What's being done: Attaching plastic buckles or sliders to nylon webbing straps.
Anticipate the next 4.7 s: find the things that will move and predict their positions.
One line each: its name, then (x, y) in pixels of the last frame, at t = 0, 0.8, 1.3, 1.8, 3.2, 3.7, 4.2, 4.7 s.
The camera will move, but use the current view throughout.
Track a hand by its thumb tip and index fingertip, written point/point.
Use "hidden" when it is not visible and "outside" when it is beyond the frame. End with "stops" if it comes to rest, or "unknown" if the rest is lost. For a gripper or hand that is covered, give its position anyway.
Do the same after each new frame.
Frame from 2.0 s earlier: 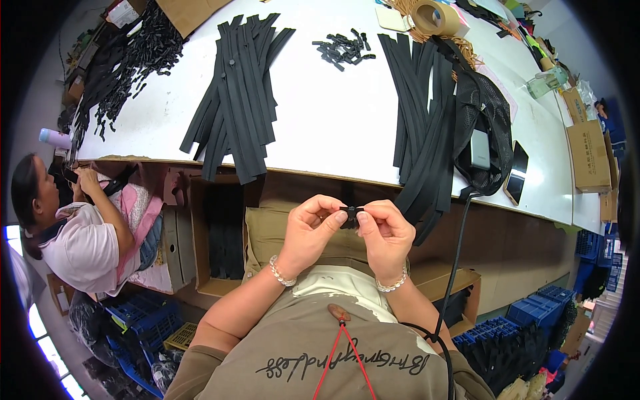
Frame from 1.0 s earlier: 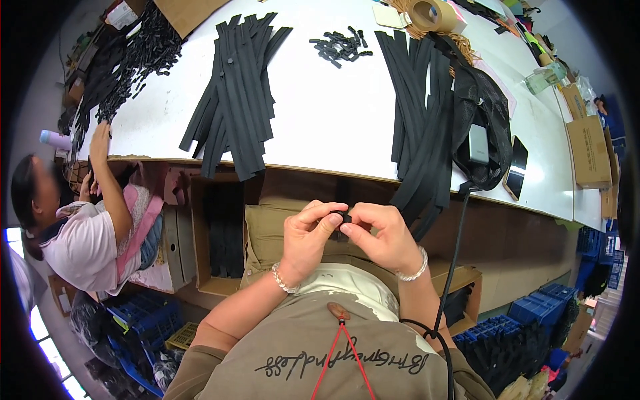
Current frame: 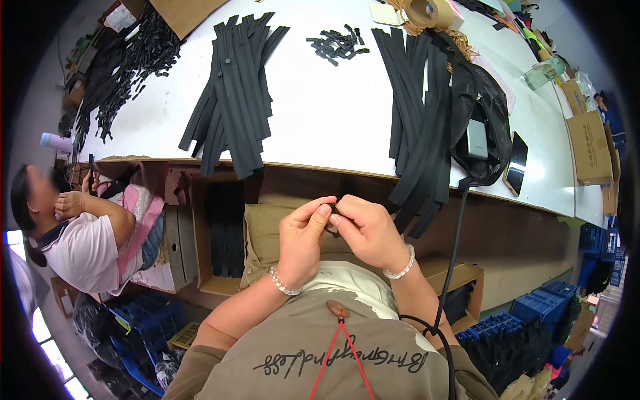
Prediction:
black zipper strap: (336, 208) (339, 202) (332, 203) (332, 210) (334, 224) (332, 216) (334, 215) (337, 213)
black slider with pull tab: hidden (344, 226) (342, 236) (345, 243) (341, 198) (340, 179) stops
left hand: (329, 210)/(337, 200) (338, 233)/(335, 227) (335, 240)/(332, 235) (338, 247)/(337, 242) (335, 206)/(334, 206) (331, 185)/(335, 184) stops
right hand: (339, 218)/(347, 224) (345, 233)/(351, 227) (340, 247)/(340, 228) (342, 250)/(341, 235) (348, 207)/(349, 205) (348, 186)/(347, 186) stops

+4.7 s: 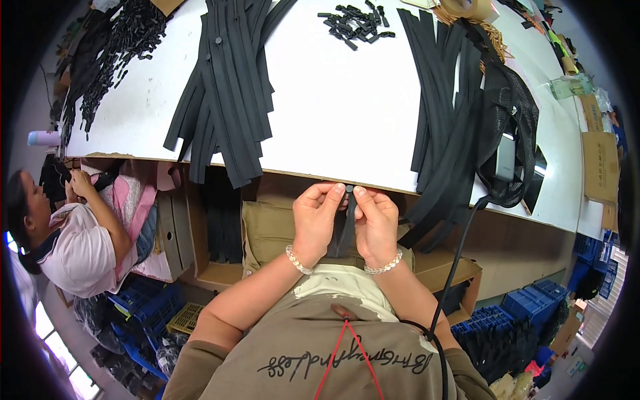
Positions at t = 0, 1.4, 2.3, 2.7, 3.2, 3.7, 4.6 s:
black zipper strap: (344, 224) (351, 228) (356, 245) (346, 210) (348, 216) (350, 218) (341, 224)
black slider with pull tab: (349, 188) (354, 221) hidden hidden (353, 245) (348, 248) (347, 198)
left hand: (342, 188)/(344, 190) (345, 225)/(345, 221) (347, 241)/(355, 237) (344, 240)/(353, 235) (346, 249)/(347, 239) (342, 251)/(337, 243) (339, 204)/(341, 201)
right hand: (360, 190)/(359, 191) (361, 229)/(362, 224) (350, 251)/(357, 253) (349, 251)/(359, 253) (355, 253)/(362, 247) (350, 256)/(355, 256) (356, 205)/(355, 203)

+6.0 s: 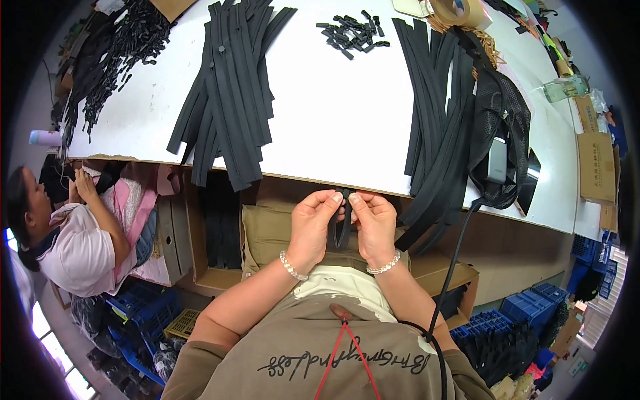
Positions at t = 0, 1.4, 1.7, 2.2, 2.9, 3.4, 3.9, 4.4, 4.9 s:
black zipper strap: (342, 222) (348, 209) (348, 214) (353, 244) (354, 223) (353, 230) (355, 223) (349, 222) (345, 222)
black slider with pull tab: (346, 193) (348, 208) (348, 220) (349, 241) (352, 241) (352, 254) (351, 240) (345, 245) (347, 196)
left hand: (337, 198)/(339, 195) (340, 214)/(339, 209) (341, 214)/(344, 209) (346, 243)/(350, 235) (343, 243)/(345, 233) (347, 254)/(353, 247) (344, 242)/(348, 232) (338, 246)/(339, 242) (338, 198)/(341, 199)
right hand: (354, 197)/(352, 197) (356, 214)/(357, 210) (349, 222)/(352, 217) (347, 249)/(352, 248) (353, 246)/(357, 243) (353, 254)/(362, 262) (353, 246)/(357, 248) (358, 248)/(360, 244) (356, 202)/(354, 201)

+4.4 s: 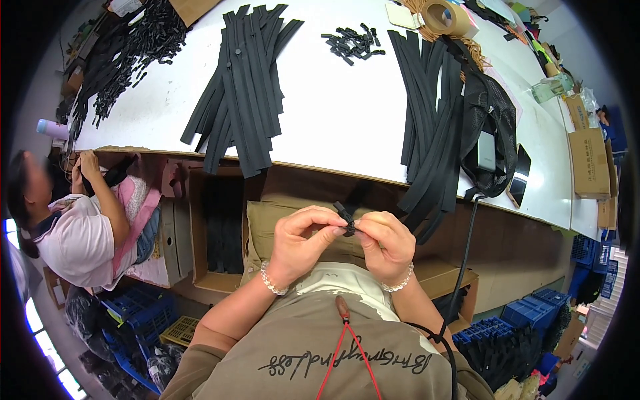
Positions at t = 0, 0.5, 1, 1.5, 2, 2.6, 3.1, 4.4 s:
black slider with pull tab: (349, 227) (349, 189) (350, 185) (349, 186) (350, 192) (351, 201) hidden hidden
left hand: (342, 229)/(343, 224) (341, 190)/(344, 191) (342, 187)/(344, 188) (341, 186)/(342, 187) (342, 194)/(342, 191) (343, 203)/(343, 198) (353, 227)/(357, 218) (345, 239)/(346, 228)
right hand: (361, 230)/(363, 225) (357, 193)/(356, 194) (358, 189)/(355, 190) (357, 188)/(355, 188) (357, 199)/(357, 196) (358, 209)/(361, 206) (356, 230)/(364, 231) (351, 245)/(349, 239)

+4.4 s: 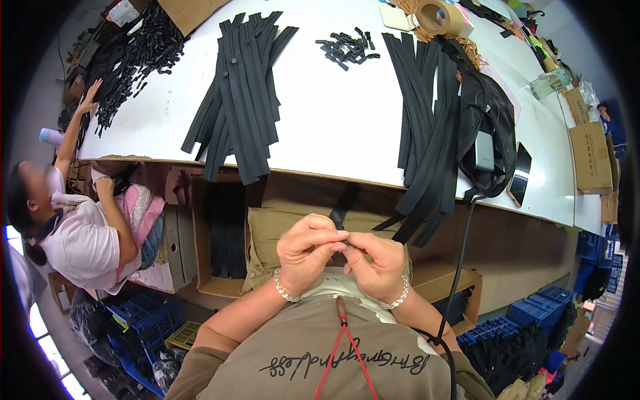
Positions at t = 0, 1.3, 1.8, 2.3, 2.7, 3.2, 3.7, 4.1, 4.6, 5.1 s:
black zipper strap: (342, 207) (342, 201) (337, 209) (334, 211) (336, 209) (335, 206) (325, 205) (326, 206) (340, 217) (340, 213)
black slider with pull tab: hidden (345, 231) (342, 238) (340, 241) (344, 239) (342, 241) (345, 242) (343, 244) (345, 201) (346, 189)
left hand: (341, 243)/(342, 233) (335, 235)/(335, 229) (333, 242)/(334, 237) (332, 244)/(333, 239) (332, 242)/(336, 234) (332, 245)/(334, 239) (332, 243)/(334, 240) (331, 245)/(334, 241) (339, 202)/(343, 204) (338, 193)/(340, 193)
right hand: (348, 249)/(345, 243) (352, 240)/(358, 226) (348, 244)/(354, 235) (347, 247)/(351, 239) (346, 249)/(353, 237) (345, 249)/(354, 238) (348, 250)/(353, 238) (351, 249)/(351, 240) (354, 206)/(353, 204) (355, 192)/(353, 192)

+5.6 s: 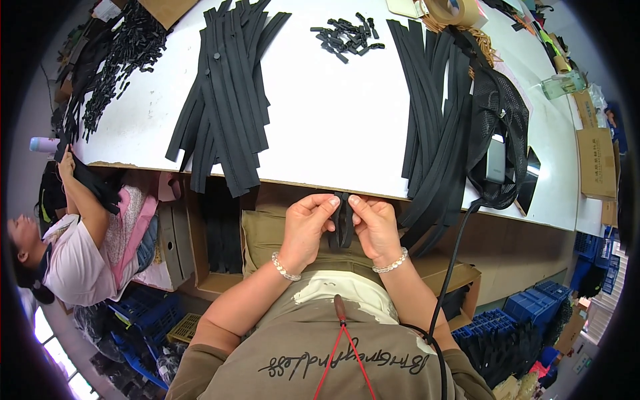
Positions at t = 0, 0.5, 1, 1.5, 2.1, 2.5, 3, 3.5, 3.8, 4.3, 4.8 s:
black zipper strap: (341, 222) (344, 222) (342, 221) (341, 222) (337, 218) (339, 221) (331, 217) (346, 239) (347, 247) (349, 242) (343, 245)
black slider with pull tab: (344, 196) (346, 198) (344, 211) (344, 221) (348, 244) (349, 245) (349, 243) (348, 238) (347, 235) (345, 230) hidden
left hand: (335, 201)/(339, 201) (336, 198)/(338, 197) (334, 213)/(335, 207) (335, 222)/(332, 220) (339, 253)/(335, 249) (338, 252)/(336, 247) (338, 251)/(337, 247) (338, 250)/(342, 238) (347, 264)/(353, 236) (341, 254)/(348, 248) (344, 261)/(350, 261)
right hand: (353, 199)/(351, 199) (353, 200)/(352, 200) (353, 216)/(354, 212) (352, 226)/(355, 223) (348, 254)/(351, 250) (347, 255)/(351, 255) (348, 254)/(354, 257) (352, 254)/(355, 255) (353, 253)/(349, 257) (359, 248)/(355, 242) (358, 255)/(352, 245)

